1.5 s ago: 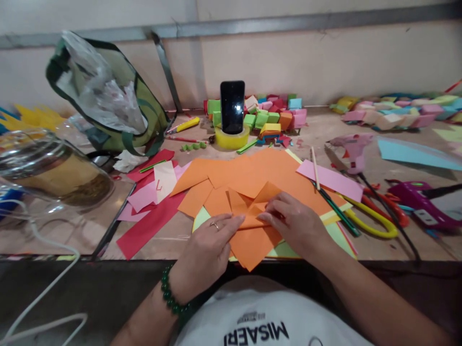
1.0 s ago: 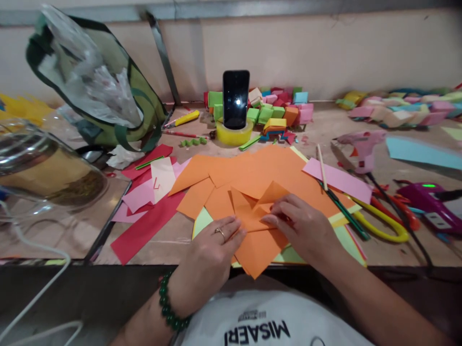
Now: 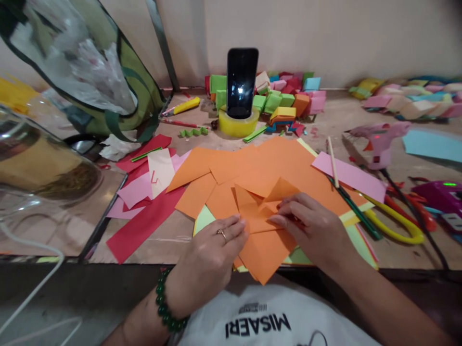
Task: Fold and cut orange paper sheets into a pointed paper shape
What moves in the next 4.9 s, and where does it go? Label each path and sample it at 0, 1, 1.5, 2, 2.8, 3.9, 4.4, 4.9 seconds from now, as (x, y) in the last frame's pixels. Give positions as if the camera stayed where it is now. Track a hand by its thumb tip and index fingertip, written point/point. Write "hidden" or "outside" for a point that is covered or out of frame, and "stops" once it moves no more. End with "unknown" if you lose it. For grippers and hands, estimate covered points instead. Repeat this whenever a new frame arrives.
folded orange paper sheet: (262, 231) (262, 227) (266, 225) (275, 221) (263, 233) (263, 229) stops
left hand: (230, 242)/(251, 235) (237, 245)/(255, 235) (236, 247)/(252, 244) (253, 233)/(258, 238) (241, 223)/(248, 220) (263, 266)/(261, 244) (259, 266)/(261, 251) (262, 263)/(264, 251)
right hand: (275, 214)/(279, 218) (258, 224)/(274, 205) (292, 218)/(294, 202) (341, 217)/(335, 210) (308, 238)/(289, 233) (287, 232)/(279, 231) (270, 215)/(276, 216) (270, 217)/(277, 217)

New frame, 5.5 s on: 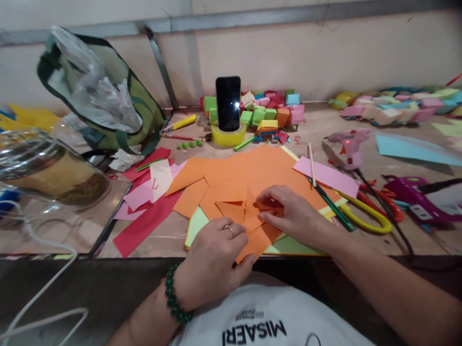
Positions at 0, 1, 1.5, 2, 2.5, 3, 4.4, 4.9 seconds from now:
folded orange paper sheet: (250, 221) (251, 217) (249, 212) (256, 211) (263, 217) (259, 220) (253, 221) (253, 222)
left hand: (253, 254)/(250, 245) (259, 253)/(257, 233) (280, 267)/(260, 238) (292, 272)/(267, 232) (288, 272)/(270, 236) (273, 274)/(263, 237) (244, 231)/(251, 230) (246, 228)/(254, 224)
right hand: (261, 213)/(260, 205) (265, 212)/(263, 200) (268, 224)/(259, 221) (285, 218)/(273, 218) (294, 219)/(275, 218) (295, 216)/(277, 217) (333, 291)/(317, 271) unknown

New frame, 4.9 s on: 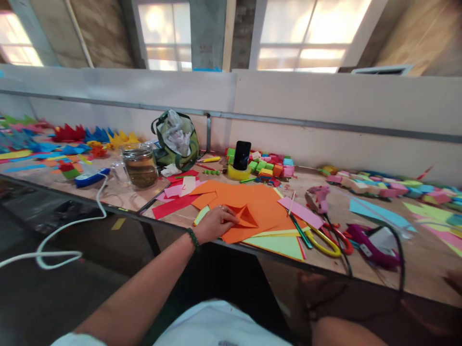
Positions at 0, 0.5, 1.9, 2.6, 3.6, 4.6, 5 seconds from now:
folded orange paper sheet: (241, 220) (244, 204) (249, 223) stops
left hand: (235, 222)/(241, 223) (237, 202)/(243, 204) (242, 227)/(243, 228) (244, 214)/(248, 219) (242, 214)/(244, 221) (243, 218)/(245, 218) (245, 218)/(245, 220)

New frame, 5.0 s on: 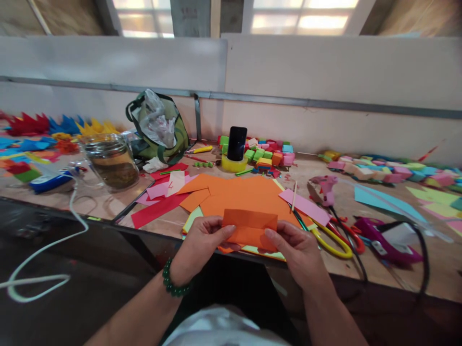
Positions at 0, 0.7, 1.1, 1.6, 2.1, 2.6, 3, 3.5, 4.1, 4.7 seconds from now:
folded orange paper sheet: (250, 229) (250, 233) (248, 239) (247, 235) (246, 233) (246, 244) (254, 249) (260, 249) (252, 231) (254, 229)
left hand: (243, 228)/(243, 227) (238, 228)/(239, 228) (235, 230)/(236, 236) (228, 214)/(231, 235) (238, 229)/(239, 238) (242, 230)/(241, 243) (244, 230)/(247, 243) (240, 230)/(238, 231) (240, 226)/(238, 236) (241, 226)/(240, 234)
right hand: (264, 233)/(262, 231) (259, 237)/(253, 228) (260, 238)/(257, 230) (267, 250)/(259, 242) (263, 247)/(254, 248) (270, 253)/(260, 240) (253, 249)/(250, 229) (275, 233)/(252, 223) (255, 241)/(261, 218) (256, 240)/(261, 220)

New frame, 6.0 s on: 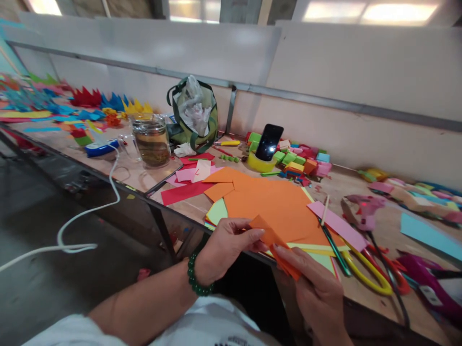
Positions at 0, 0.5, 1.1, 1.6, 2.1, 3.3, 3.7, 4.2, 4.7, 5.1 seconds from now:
folded orange paper sheet: (275, 245) (275, 246) (270, 247) (272, 245) (273, 239) (274, 245) (277, 265) (281, 276) (283, 285) (286, 285)
left hand: (271, 232)/(266, 237) (270, 229)/(266, 244) (266, 233)/(256, 248) (263, 236)/(254, 250) (269, 231)/(263, 250) (276, 238)/(275, 246) (273, 260)/(279, 271) (283, 260)/(287, 270) (281, 266)/(285, 276) (284, 271)/(288, 281)
right hand: (288, 263)/(276, 249) (293, 265)/(278, 253) (294, 251)/(287, 241) (301, 251)/(294, 230) (292, 245)/(297, 228) (277, 258)/(281, 235) (282, 257)/(283, 248) (288, 256)/(287, 258) (285, 259)/(286, 264) (284, 258)/(288, 266)

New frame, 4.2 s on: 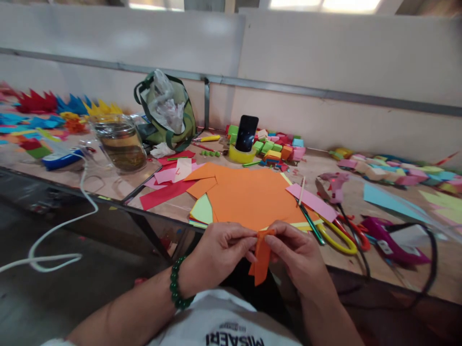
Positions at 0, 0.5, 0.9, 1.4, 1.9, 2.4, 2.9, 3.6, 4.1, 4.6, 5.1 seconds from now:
folded orange paper sheet: (261, 256) (263, 264) (266, 263) (266, 273) (261, 250) (255, 226) (260, 232) (258, 233) (254, 230) (247, 262) (254, 252)
left hand: (261, 241)/(266, 250) (260, 247)/(264, 256) (263, 250)/(267, 259) (263, 252)/(261, 264) (255, 238)/(249, 253) (241, 215)/(238, 235) (245, 228)/(243, 246) (247, 231)/(240, 249) (248, 226)/(239, 244) (261, 262)/(257, 269) (268, 261)/(259, 260)
right hand: (267, 237)/(267, 239) (263, 240)/(266, 244) (263, 239)/(268, 245) (264, 243)/(267, 249) (251, 254)/(253, 233) (268, 243)/(264, 229) (277, 233)/(266, 230) (283, 230)/(273, 229) (272, 235)/(269, 215) (265, 255)/(259, 223) (266, 229)/(264, 217)

